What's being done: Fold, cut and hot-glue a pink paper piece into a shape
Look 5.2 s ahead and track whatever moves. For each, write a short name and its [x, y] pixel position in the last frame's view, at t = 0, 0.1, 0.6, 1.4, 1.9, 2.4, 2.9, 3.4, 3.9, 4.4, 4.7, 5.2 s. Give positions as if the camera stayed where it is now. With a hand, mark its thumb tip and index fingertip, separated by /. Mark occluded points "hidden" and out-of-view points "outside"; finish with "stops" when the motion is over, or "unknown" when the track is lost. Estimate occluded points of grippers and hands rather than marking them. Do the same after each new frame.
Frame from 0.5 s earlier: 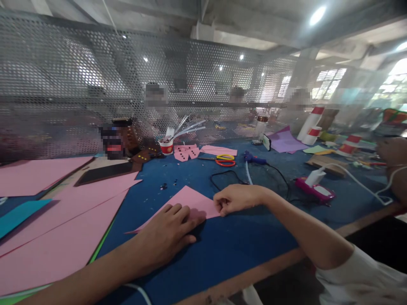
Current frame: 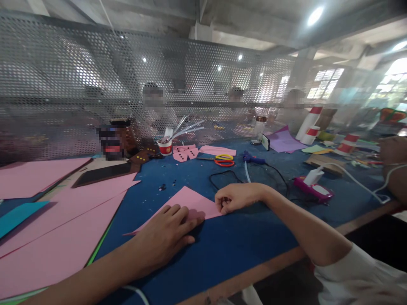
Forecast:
left hand: [193, 237]/[205, 219] [194, 237]/[205, 219] [193, 237]/[204, 219] [193, 236]/[205, 219] [192, 237]/[205, 219] [192, 236]/[202, 221] [192, 236]/[202, 222] [193, 236]/[203, 220] [193, 236]/[205, 219] [194, 238]/[200, 223] [191, 235]/[198, 225] [179, 239]/[187, 228]
right hand: [225, 215]/[221, 213] [225, 215]/[222, 213] [227, 213]/[223, 212] [229, 214]/[224, 213] [232, 213]/[224, 213] [207, 217]/[207, 213] [209, 219]/[207, 214] [224, 216]/[216, 213] [233, 215]/[222, 211] [208, 217]/[204, 217] stops

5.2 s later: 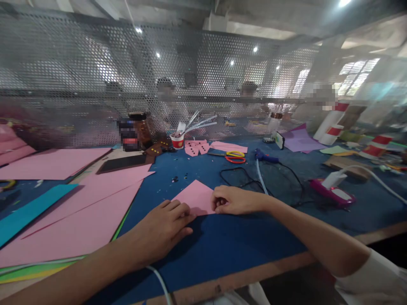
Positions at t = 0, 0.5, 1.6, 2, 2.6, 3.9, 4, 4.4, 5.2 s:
left hand: [191, 229]/[198, 219] [180, 229]/[188, 220] [162, 226]/[168, 226] [164, 223]/[175, 221] [156, 223]/[160, 226] [137, 224]/[140, 231] [137, 220]/[138, 227] [174, 223]/[179, 221] [183, 212]/[184, 217]

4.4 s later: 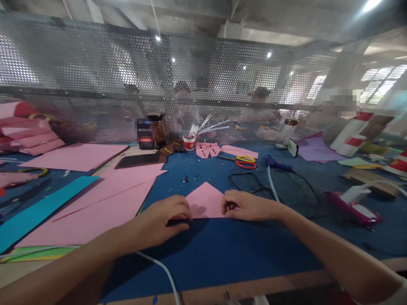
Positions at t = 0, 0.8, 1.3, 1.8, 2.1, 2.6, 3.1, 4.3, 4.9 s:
left hand: [186, 223]/[190, 221] [194, 213]/[194, 217] [194, 215]/[194, 218] [191, 214]/[187, 216] [185, 214]/[182, 217] [181, 214]/[178, 215] [177, 214]/[174, 216] [170, 215]/[165, 217] [166, 215]/[170, 218]

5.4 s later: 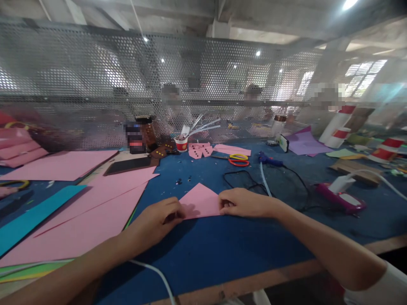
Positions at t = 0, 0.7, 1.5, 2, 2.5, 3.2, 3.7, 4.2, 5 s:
left hand: [180, 216]/[183, 220] [182, 217]/[191, 215] [179, 218]/[195, 214] [177, 218]/[200, 211] [179, 218]/[201, 213] [177, 220]/[203, 214] [178, 221]/[205, 213] [179, 223]/[206, 214] [176, 222]/[203, 217]
right hand: [224, 213]/[223, 211] [223, 213]/[223, 212] [227, 212]/[225, 212] [227, 213]/[225, 212] [230, 212]/[226, 212] [230, 213]/[231, 211] [231, 214]/[232, 210] [228, 211]/[225, 208] [217, 216]/[207, 219]

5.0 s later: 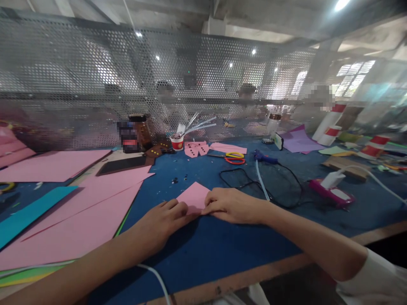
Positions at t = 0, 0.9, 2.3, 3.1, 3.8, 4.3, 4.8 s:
left hand: [172, 221]/[200, 215] [170, 222]/[201, 214] [172, 220]/[203, 212] [172, 220]/[202, 213] [176, 220]/[191, 219] [169, 221]/[183, 221] [183, 212]/[176, 218]
right hand: [213, 214]/[204, 217] [210, 211]/[208, 208] [230, 211]/[224, 209] [239, 204]/[228, 204] [217, 212]/[202, 218] stops

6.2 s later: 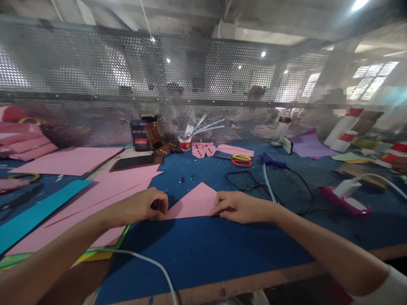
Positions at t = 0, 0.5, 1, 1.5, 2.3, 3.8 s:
left hand: [164, 216]/[164, 215] [154, 219]/[154, 215] [180, 212]/[181, 208] [189, 212]/[189, 215] [188, 206]/[191, 211] [190, 207]/[185, 210]
right hand: [224, 215]/[209, 219] [224, 215]/[210, 218] [217, 214]/[210, 214] [216, 214]/[215, 211] [217, 210]/[218, 211] [218, 207]/[220, 206]

